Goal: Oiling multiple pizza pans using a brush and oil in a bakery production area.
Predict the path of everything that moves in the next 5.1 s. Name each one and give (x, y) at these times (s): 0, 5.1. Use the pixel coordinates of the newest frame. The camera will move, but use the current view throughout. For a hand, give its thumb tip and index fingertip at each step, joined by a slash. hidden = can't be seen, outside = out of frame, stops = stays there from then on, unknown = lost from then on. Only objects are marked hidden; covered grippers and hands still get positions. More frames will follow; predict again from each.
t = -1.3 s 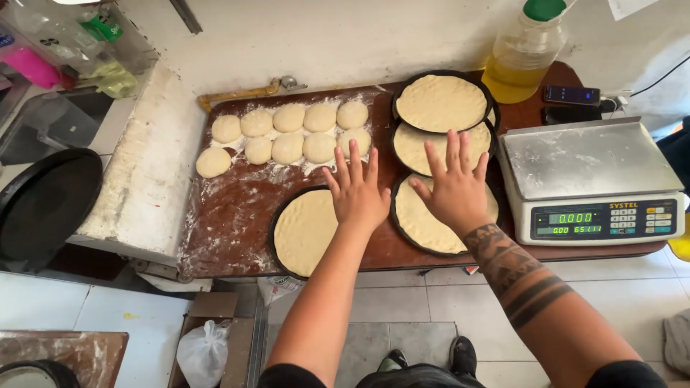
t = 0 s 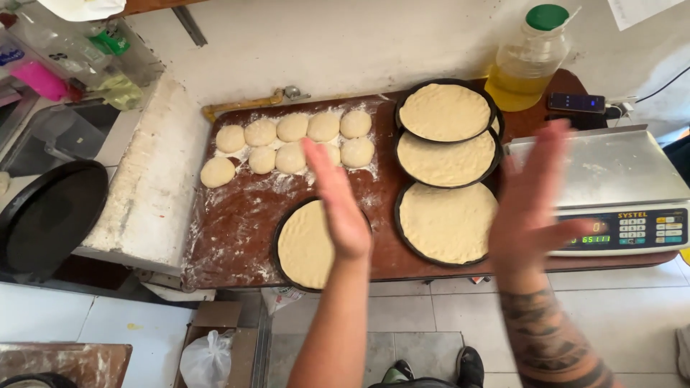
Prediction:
left hand: (320, 192)/(304, 146) (338, 340)/(334, 337)
right hand: (591, 232)/(562, 130) (348, 246)/(353, 220)

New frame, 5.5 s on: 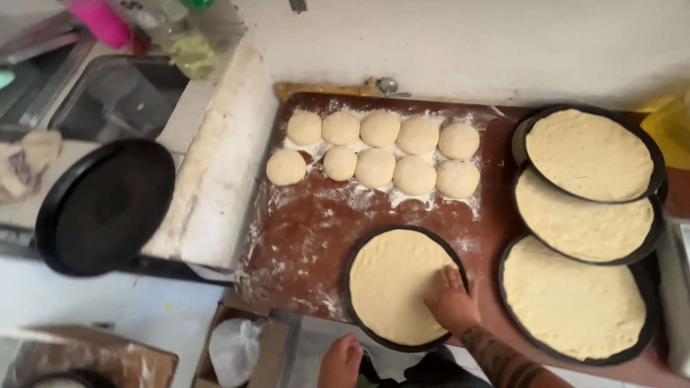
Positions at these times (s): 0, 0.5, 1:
left hand: (361, 344)/(355, 334) (367, 313)/(369, 293) (371, 351)/(373, 332)
right hand: (425, 298)/(442, 270) (408, 270)/(413, 246) (392, 369)/(387, 337)

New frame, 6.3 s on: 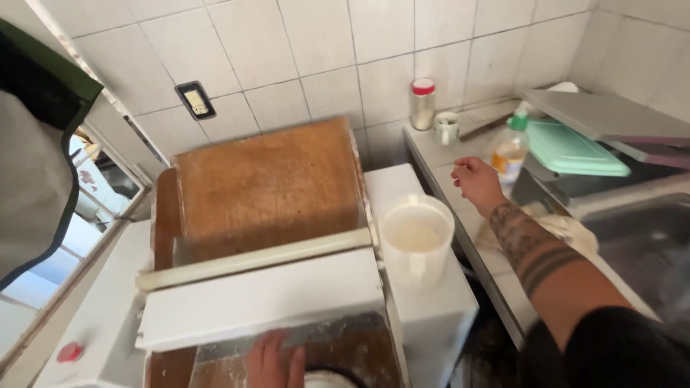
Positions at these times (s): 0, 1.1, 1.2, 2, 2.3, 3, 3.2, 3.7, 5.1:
silver perforated pizza pan: (327, 380) (327, 380) (327, 380) (327, 380) (327, 380) outside outside outside outside
white and green oil mug: (446, 127) (448, 131) (447, 130) (420, 226) (390, 330) outside outside outside outside
green silicone pastry brush: hidden (446, 126) (446, 126) hidden hidden outside outside outside outside
right hand: (460, 172)/(456, 168) (444, 137)/(442, 138) (443, 137)/(442, 137) unknown

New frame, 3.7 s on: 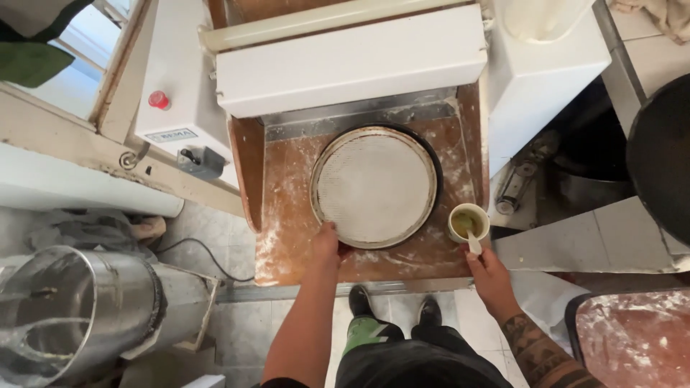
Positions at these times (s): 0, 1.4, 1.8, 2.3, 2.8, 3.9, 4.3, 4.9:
silver perforated pizza pan: (373, 188) (351, 202) (343, 200) (346, 193) (370, 195) (355, 160) (369, 166) (365, 183)
white and green oil mug: (468, 224) (457, 196) stops
green silicone pastry brush: (471, 236) (459, 208) (467, 198) (482, 200) (366, 136) (372, 217) (311, 211) (389, 151)
left hand: (332, 221)/(339, 230) (304, 227)/(297, 234) (285, 220)/(278, 232) (270, 195)/(278, 197) (286, 181)/(295, 181) (255, 165)/(270, 160) (269, 167)/(281, 158) (259, 170)/(269, 177)
right hand: (469, 251)/(467, 251) (453, 228)/(472, 208) (474, 195)/(479, 203) (514, 210)/(507, 215) (394, 132)/(388, 135) (388, 219)/(389, 215) (337, 203)/(332, 206) (413, 158)/(409, 161)

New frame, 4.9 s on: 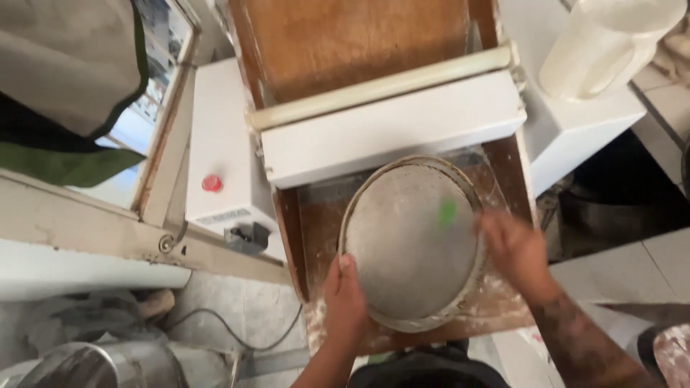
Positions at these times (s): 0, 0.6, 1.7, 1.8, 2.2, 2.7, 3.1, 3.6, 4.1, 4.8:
silver perforated pizza pan: (412, 244) (435, 263) outside stops
black pizza pan: (367, 250) (367, 250) (367, 250) (367, 250) (385, 262) (396, 261) (393, 259) (412, 264) (406, 262) (395, 247)
green silicone pastry brush: (461, 218) (410, 237) outside outside (567, 262) (532, 249) (539, 252) (421, 209) (392, 213) (454, 215)
left hand: (345, 255)/(340, 256) (382, 263)/(386, 255) (638, 208)/(659, 180) (589, 194)/(571, 185) (354, 285)/(338, 295) (343, 275)/(344, 287) (338, 261)/(342, 260) (347, 268)/(357, 266) (339, 268)/(354, 265) (327, 267)/(332, 258)
right hand: (489, 223)/(480, 224) (429, 269)/(414, 257) outside outside (608, 264)/(584, 265) (553, 248)/(544, 248) (576, 253)/(560, 251) (455, 199)/(440, 203) (409, 234)/(400, 228) (474, 222)/(468, 221)

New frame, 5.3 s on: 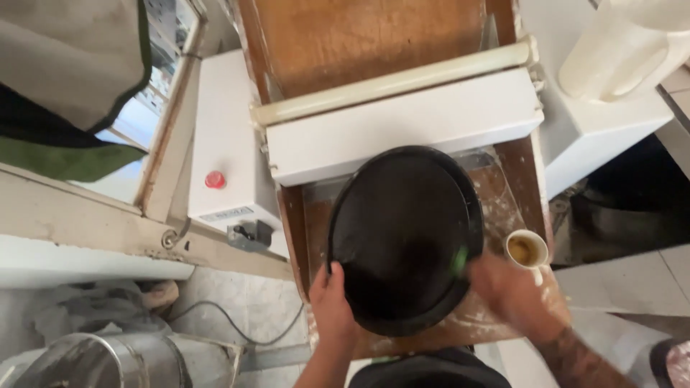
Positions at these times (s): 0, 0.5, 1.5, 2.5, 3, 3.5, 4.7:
black pizza pan: (404, 240) (409, 249) (436, 244) outside outside outside hidden
black pizza pan: hidden hidden hidden (421, 243) (421, 243) (408, 251) (418, 254)
green silicone pastry brush: (468, 264) (477, 254) (465, 308) outside (617, 282) (537, 242) (378, 220)
left hand: (333, 262)/(346, 258) (341, 268)/(345, 261) (368, 251)/(382, 251) outside (452, 291)/(448, 284) (347, 278)/(342, 281) (351, 262)/(348, 251)
right hand: (477, 274)/(478, 283) (492, 250)/(490, 253) (497, 320)/(484, 312) outside (669, 285)/(646, 283) (548, 240)/(543, 238) (405, 213)/(392, 225)

